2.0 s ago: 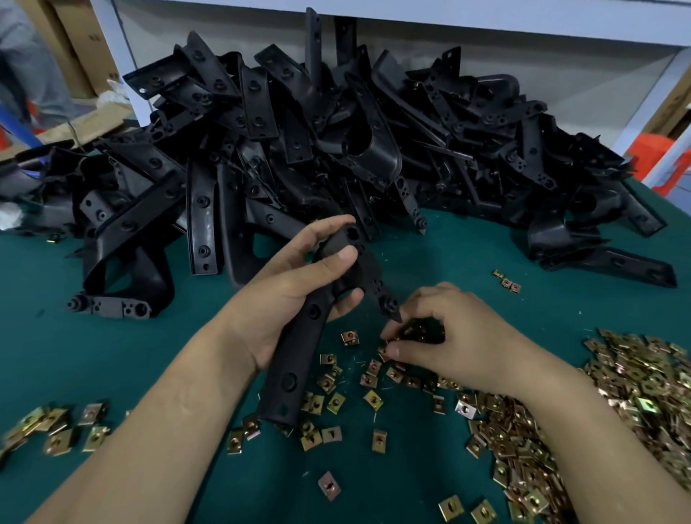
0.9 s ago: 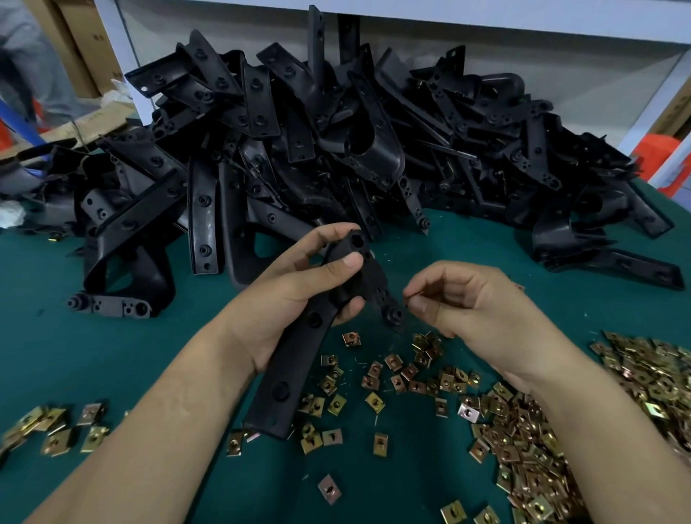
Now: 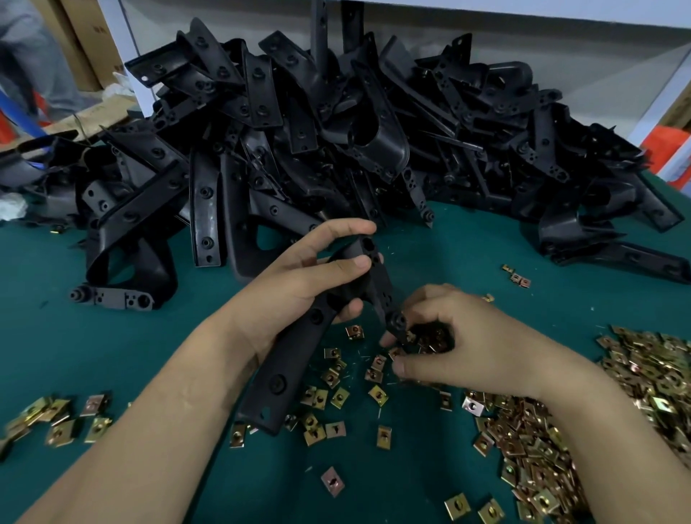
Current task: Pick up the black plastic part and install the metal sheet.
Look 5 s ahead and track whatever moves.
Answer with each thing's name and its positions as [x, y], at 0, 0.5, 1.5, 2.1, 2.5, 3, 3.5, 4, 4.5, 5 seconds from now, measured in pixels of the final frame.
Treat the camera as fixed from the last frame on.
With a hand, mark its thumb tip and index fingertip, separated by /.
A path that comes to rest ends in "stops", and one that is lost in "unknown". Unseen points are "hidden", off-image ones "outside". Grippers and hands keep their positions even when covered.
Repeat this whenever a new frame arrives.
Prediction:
black plastic bracket: [315, 316] [314, 316] [319, 326] [316, 321] [314, 320] [313, 323] [319, 331] [326, 331] [332, 333] [336, 339]
brass metal clip: hidden hidden hidden hidden hidden [415, 282] [409, 280] [405, 283] [401, 287] [398, 290]
left hand: [369, 264]/[382, 231] [369, 264]/[380, 231] [377, 276]/[396, 239] [371, 267]/[389, 233] [367, 265]/[385, 229] [367, 266]/[387, 228] [375, 278]/[398, 238] [383, 277]/[397, 235] [387, 280]/[405, 239] [391, 290]/[413, 236]
right hand: [388, 368]/[381, 345] [392, 377]/[386, 362] [423, 285]/[399, 277] [390, 366]/[395, 349] [371, 392]/[360, 380] [428, 292]/[399, 273] [415, 268]/[406, 286] [410, 258]/[405, 280] [411, 254]/[432, 287] [396, 274]/[430, 305]

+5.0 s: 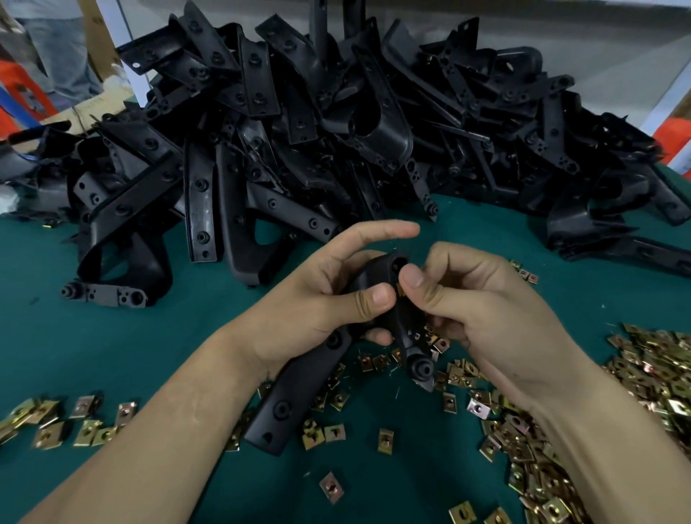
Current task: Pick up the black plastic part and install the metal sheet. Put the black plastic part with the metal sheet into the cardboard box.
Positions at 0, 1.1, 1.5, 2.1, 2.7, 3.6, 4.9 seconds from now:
black plastic bracket: [335, 338] [323, 312] [320, 309] [321, 309] [325, 306] [491, 293] outside
brass metal clip: [401, 287] [374, 238] [369, 234] [366, 231] [368, 230] [506, 165] hidden
copper-tinted metal clip: hidden [424, 258] [430, 244] [404, 266] [457, 244] [573, 198] hidden
left hand: [393, 287]/[417, 230] [365, 244]/[382, 226] [360, 238]/[377, 219] [359, 242]/[373, 218] [360, 241]/[371, 213] [517, 244]/[502, 201] outside
right hand: [399, 270]/[435, 303] [425, 274]/[420, 251] [427, 254]/[419, 234] [421, 270]/[409, 255] [405, 271]/[404, 266] [582, 222]/[587, 177] outside

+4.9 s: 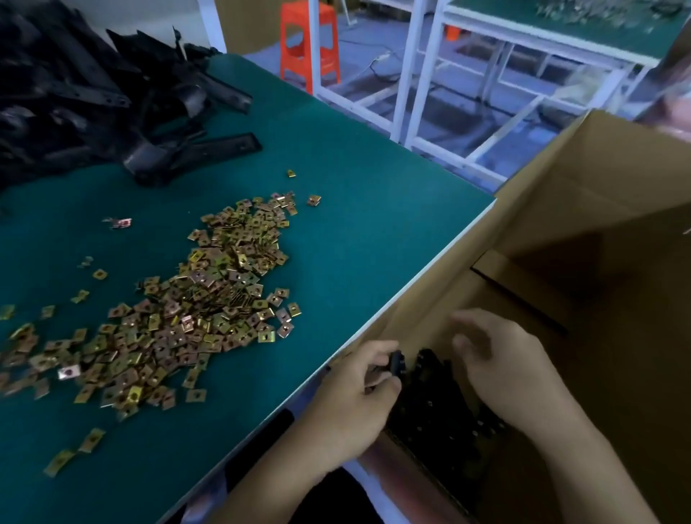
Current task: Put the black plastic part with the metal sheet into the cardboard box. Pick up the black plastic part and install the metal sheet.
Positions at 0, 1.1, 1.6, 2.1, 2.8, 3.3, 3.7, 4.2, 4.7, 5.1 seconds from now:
left hand: [397, 369]/[406, 339] outside outside outside outside outside outside outside outside outside
right hand: [458, 336]/[443, 307] outside outside outside outside outside outside outside outside outside

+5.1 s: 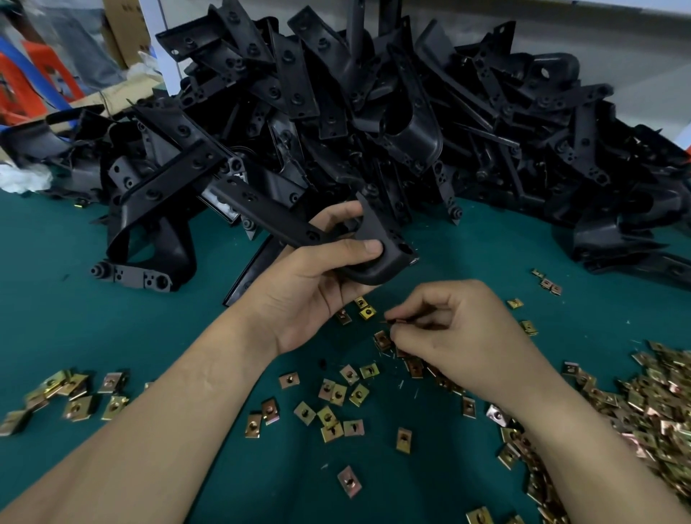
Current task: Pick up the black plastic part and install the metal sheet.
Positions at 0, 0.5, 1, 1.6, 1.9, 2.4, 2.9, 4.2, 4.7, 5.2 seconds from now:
black plastic bracket: [303, 234] [301, 232] [295, 222] [317, 238] [324, 244] [324, 245] [326, 246] [296, 225] [307, 231] [317, 236]
brass metal clip: hidden [372, 322] [403, 273] [415, 262] [422, 255] [416, 250] [412, 256] [372, 214] [383, 219] [395, 234]
left hand: [379, 251]/[375, 208] [376, 247]/[370, 204] [357, 248]/[370, 200] [383, 247]/[398, 226] [389, 256]/[404, 236] [387, 255]/[400, 237] [395, 257]/[407, 239] [357, 225]/[375, 215] [362, 228]/[384, 222] [377, 246]/[384, 227]
right hand: [389, 332]/[386, 326] [361, 330]/[368, 325] [403, 277]/[405, 271] [425, 266]/[417, 252] [435, 259]/[428, 248] [432, 253]/[418, 246] [429, 259]/[406, 252] [416, 262]/[401, 266] [411, 256]/[389, 273] [390, 273]/[393, 305]

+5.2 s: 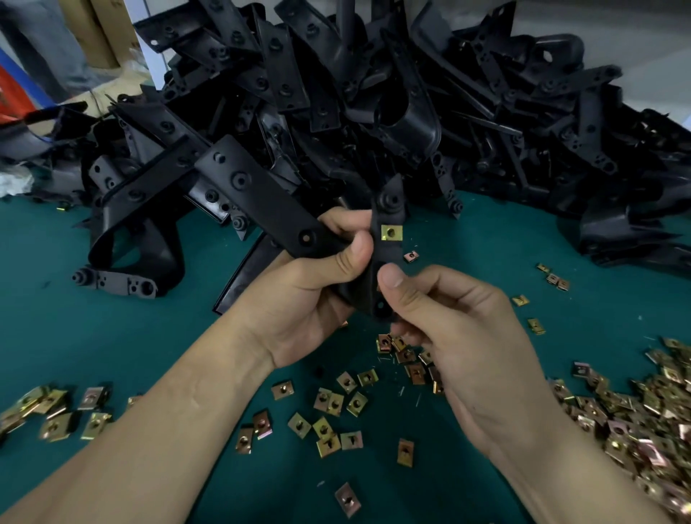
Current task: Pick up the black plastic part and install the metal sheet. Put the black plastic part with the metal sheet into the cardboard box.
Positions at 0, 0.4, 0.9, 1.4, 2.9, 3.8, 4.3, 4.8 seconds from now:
black plastic bracket: [307, 237] [302, 237] [352, 214] [558, 226] hidden hidden hidden hidden
black plastic bracket: [252, 268] [252, 268] [252, 268] [252, 268] [252, 268] [294, 213] [340, 217] [361, 256]
brass metal clip: [391, 232] [385, 220] [444, 196] outside hidden hidden hidden hidden
left hand: [372, 245]/[379, 225] [368, 237]/[379, 221] [391, 211]/[388, 170] [519, 182]/[455, 71] outside [318, 212]/[301, 209] [395, 242]/[354, 134] [415, 260]/[373, 176]
right hand: [386, 276]/[390, 309] [375, 278]/[405, 217] [424, 238]/[440, 194] [686, 276]/outside outside [360, 347]/[366, 336] [400, 288]/[383, 276] [441, 243]/[433, 227]

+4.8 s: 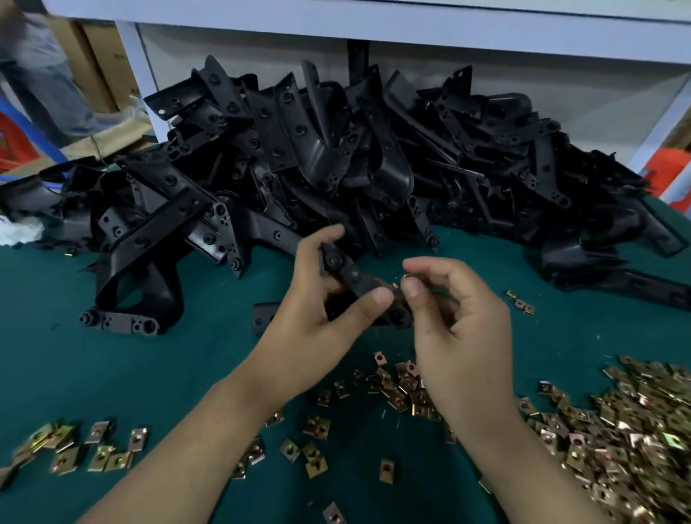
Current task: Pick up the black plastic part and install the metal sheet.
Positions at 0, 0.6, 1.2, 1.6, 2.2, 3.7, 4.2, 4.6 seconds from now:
black plastic bracket: [343, 292] [346, 300] [346, 303] [352, 303] [307, 287] [334, 296] stops
brass metal clip: [404, 278] [397, 283] [387, 285] [358, 281] [320, 275] [352, 283] stops
left hand: [387, 295]/[349, 224] [383, 286]/[368, 225] [368, 294]/[375, 227] [372, 308]/[383, 248] [343, 293]/[320, 225] [383, 315]/[357, 252] [384, 316]/[353, 261] [383, 315]/[348, 265]
right hand: [409, 280]/[402, 266] [409, 272]/[396, 280] [392, 288]/[387, 277] [376, 307]/[385, 284] [392, 381]/[386, 369] [393, 300]/[393, 286] [391, 303]/[390, 291] [390, 303]/[386, 291]

